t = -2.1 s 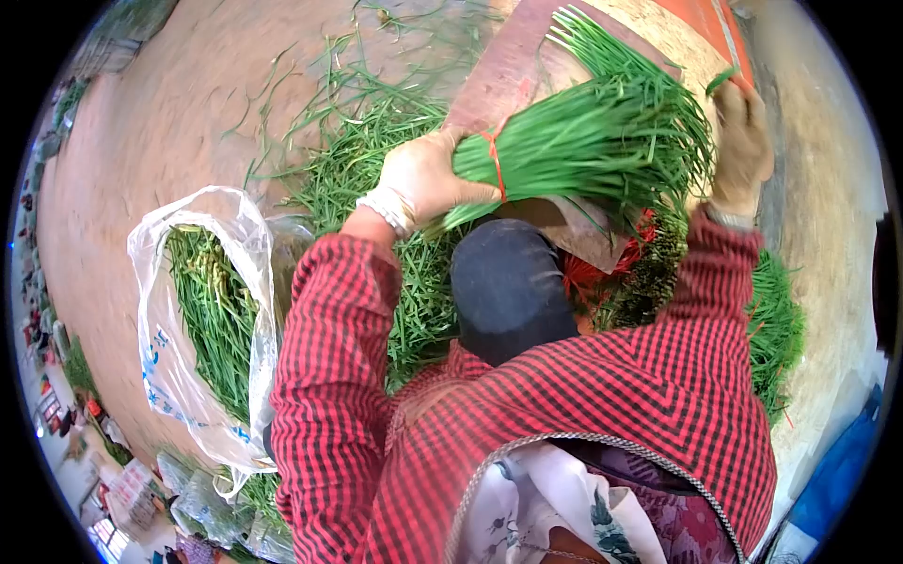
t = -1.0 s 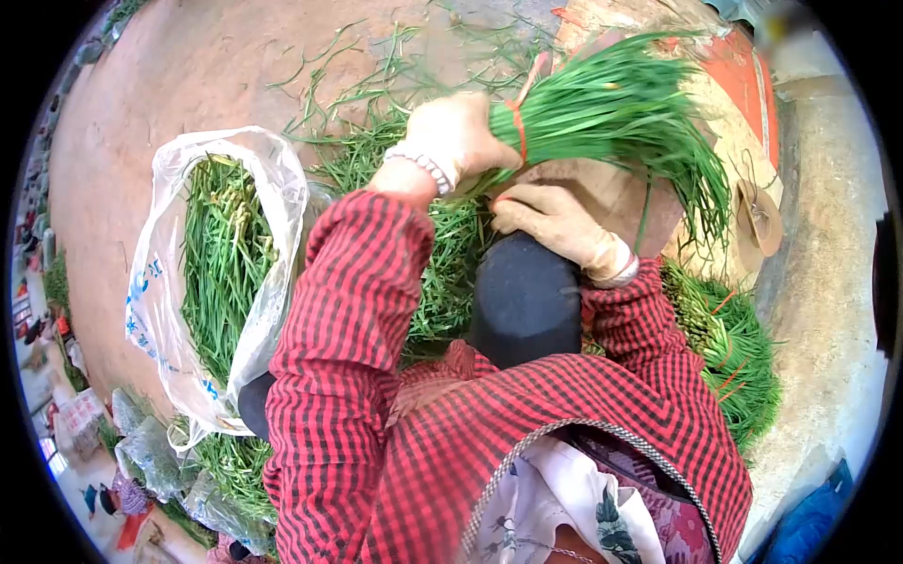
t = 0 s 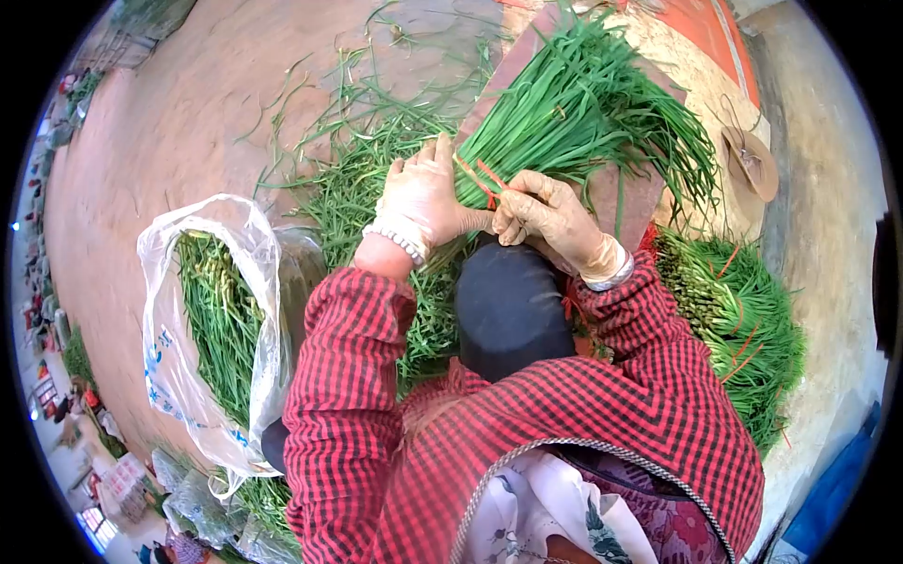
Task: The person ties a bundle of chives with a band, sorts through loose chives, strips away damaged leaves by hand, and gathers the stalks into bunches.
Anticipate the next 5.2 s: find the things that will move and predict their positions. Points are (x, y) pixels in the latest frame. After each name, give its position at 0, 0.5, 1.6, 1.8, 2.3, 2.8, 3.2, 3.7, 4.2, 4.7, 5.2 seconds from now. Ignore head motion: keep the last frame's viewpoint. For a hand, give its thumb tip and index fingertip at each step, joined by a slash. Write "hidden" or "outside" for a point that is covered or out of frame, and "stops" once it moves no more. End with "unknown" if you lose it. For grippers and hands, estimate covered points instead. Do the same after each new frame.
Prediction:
tied bundle of chives: (539, 113) (521, 101) (313, 316) (296, 369) (291, 386) (304, 434) (302, 450) (304, 467) (487, 541) (783, 368) (830, 345)
red twist tie: (480, 183) (416, 191) (282, 424) (292, 460) (282, 465) (304, 488) (298, 510) (345, 538) outside (851, 331) hidden
left hand: (491, 209)/(444, 131) (463, 189)/(448, 153) (295, 416)/(206, 400) (297, 442)/(210, 446) (280, 446)/(205, 453) (293, 469)/(229, 478) (267, 492)/(226, 494) (217, 521)/(207, 526) outside (637, 371)/(706, 324) (524, 253)/(517, 196)
right hand: (505, 196)/(500, 205) (424, 213)/(428, 208) (483, 388)/(526, 327) (418, 399)/(434, 364) (472, 457)/(469, 400) (354, 512)/(355, 468) (412, 270)/(397, 242) (341, 529)/(288, 427) (525, 562)/(447, 456) (778, 401)/(799, 326) (859, 363)/(860, 350)

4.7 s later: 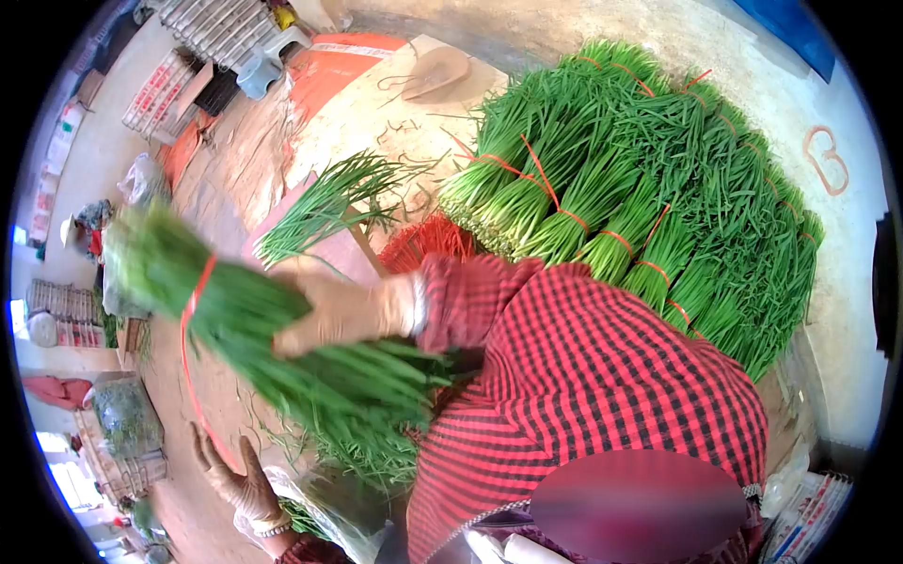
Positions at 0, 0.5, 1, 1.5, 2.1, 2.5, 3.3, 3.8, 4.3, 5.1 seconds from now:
tied bundle of chives: (275, 331) (535, 41) (660, 87) hidden hidden hidden hidden hidden hidden hidden
red twist tie: hidden hidden hidden hidden hidden hidden hidden (246, 332) (248, 459) (248, 459)
left hand: (238, 441)/(203, 422) (277, 414)/(258, 399) (293, 466)/(284, 459) (350, 477)/(342, 469) (376, 472)/(369, 465) (345, 330)/(345, 320) (353, 364)/(361, 359) (275, 365)/(275, 365) (284, 398)/(274, 390) (301, 558)/(296, 563)
right hand: (281, 354)/(252, 307) outside (647, 96)/(687, 101) (396, 191)/(407, 188) (442, 240)/(444, 246) (432, 312)/(432, 316) (466, 321)/(459, 315) (451, 347)/(452, 337) (454, 352)/(453, 345) (298, 532)/(286, 536)

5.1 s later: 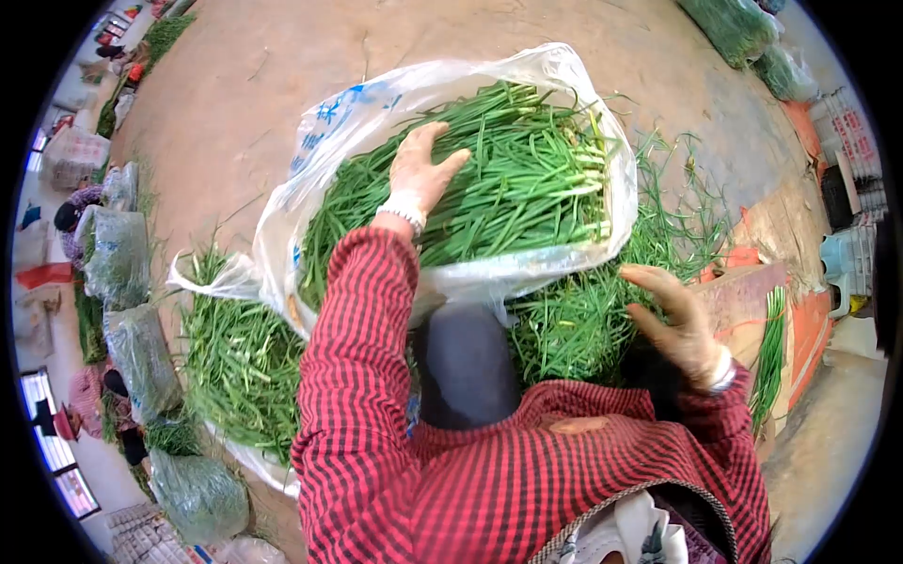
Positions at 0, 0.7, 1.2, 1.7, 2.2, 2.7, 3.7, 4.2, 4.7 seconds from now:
bunch of loose chives: (473, 120) (514, 112) (500, 125) (488, 136) (478, 121) (456, 99) (423, 139) (349, 125) (429, 159)
left hand: (466, 157)/(441, 127) (507, 119)/(490, 102) (498, 155)/(481, 123) (500, 162)/(487, 124) (493, 152)/(484, 106) (470, 131)/(471, 109) (434, 130)/(395, 95) (387, 134)/(376, 120) (423, 157)/(405, 128)
right hand: (635, 312)/(630, 273) (553, 189)/(553, 145) (549, 96)/(542, 90) (498, 114)/(520, 116) (477, 98)/(485, 95) (519, 96)/(518, 89) (414, 100)/(404, 94) (510, 70)/(503, 60) (412, 97)/(407, 109)

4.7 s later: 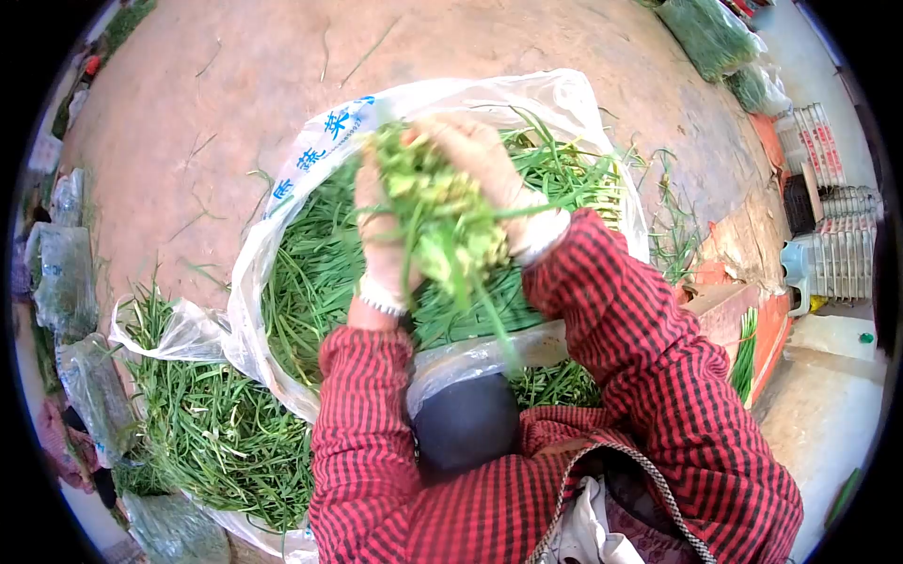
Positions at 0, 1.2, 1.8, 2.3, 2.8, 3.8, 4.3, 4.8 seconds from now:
bunch of loose chives: (435, 211) (642, 463) (675, 420) (682, 386) (653, 365) (642, 357) (643, 365) (644, 324)
left hand: (418, 200)/(391, 156) (625, 465)/(646, 440) (676, 392)/(697, 382) (665, 391)/(691, 400) (699, 394)/(716, 391) (707, 386)/(714, 387) (710, 413)/(715, 401) (690, 425)/(690, 401)
right hand: (417, 123)/(406, 139) (697, 462)/(704, 393) (646, 467)/(685, 408) (705, 427)/(696, 387) (669, 389)/(656, 354) (665, 388)/(676, 336) (669, 403)/(667, 350) (692, 344)/(684, 321)

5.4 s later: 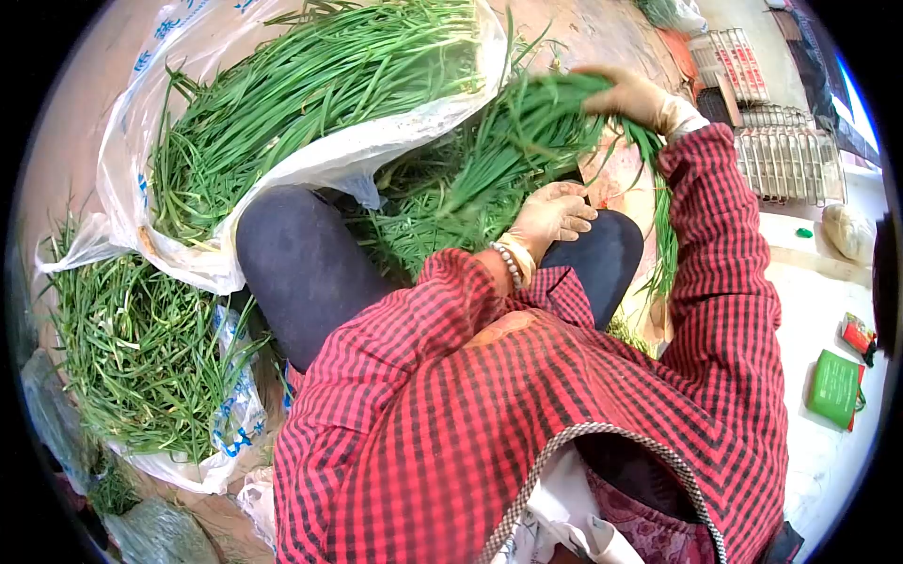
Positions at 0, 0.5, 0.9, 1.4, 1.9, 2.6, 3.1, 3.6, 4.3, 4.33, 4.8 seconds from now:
bunch of loose chives: (529, 124) (541, 107) (550, 136) (530, 211) (612, 193) (456, 270) (412, 260) (420, 261) (437, 264) (445, 265) (451, 273)
left hand: (580, 196)/(583, 193) (568, 186)/(577, 182) (563, 154)/(587, 179) (528, 225)/(538, 235) (567, 285)/(573, 244) (444, 380)/(442, 345) (394, 390)/(402, 370) (398, 386)/(403, 371) (428, 384)/(427, 357) (435, 380)/(433, 355) (443, 376)/(433, 350)
right hand: (580, 112)/(565, 82) (585, 84)/(577, 55) (591, 189)/(592, 125) (525, 302)/(526, 252) (700, 196)/(657, 158) (501, 149)/(500, 138) (564, 188)/(570, 158) (529, 196)/(522, 189) (584, 210)/(585, 160) (568, 224)/(568, 168) (491, 238)/(486, 211)

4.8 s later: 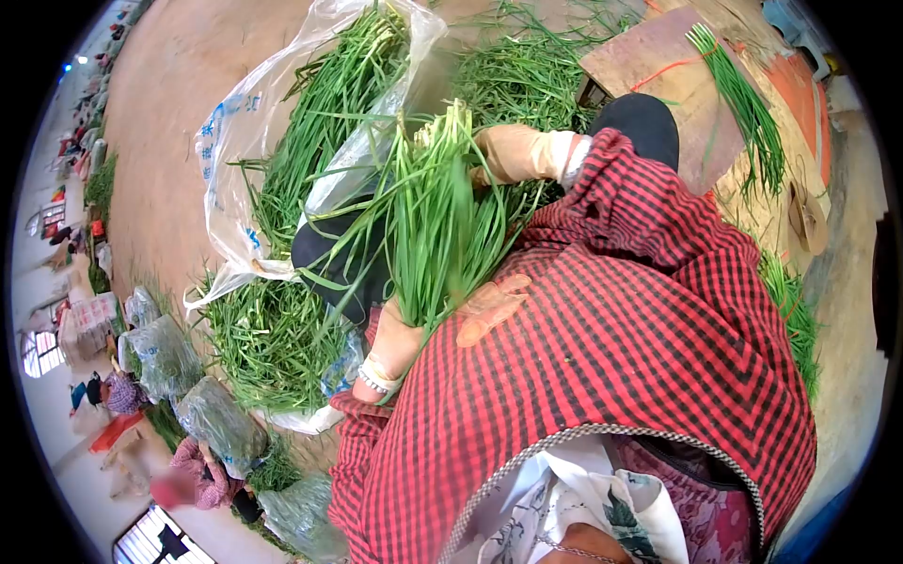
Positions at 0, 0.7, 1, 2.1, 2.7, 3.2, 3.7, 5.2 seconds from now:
bunch of loose chives: (437, 223) (417, 226) (422, 215) (446, 220) (439, 220) (441, 229) (444, 224) (436, 233)
left hand: (445, 313)/(439, 291) (423, 321)/(413, 302) (429, 312)/(418, 285) (425, 314)/(419, 292) (424, 314)/(418, 294) (427, 313)/(417, 285) (425, 311)/(407, 270) (397, 323)/(386, 294)
right hand: (473, 180)/(474, 157) (492, 118)/(502, 87) (453, 146)/(454, 140) (549, 110)/(553, 100) (505, 146)/(506, 140) (453, 168)/(451, 146) (460, 180)/(460, 154) (541, 133)/(550, 118)

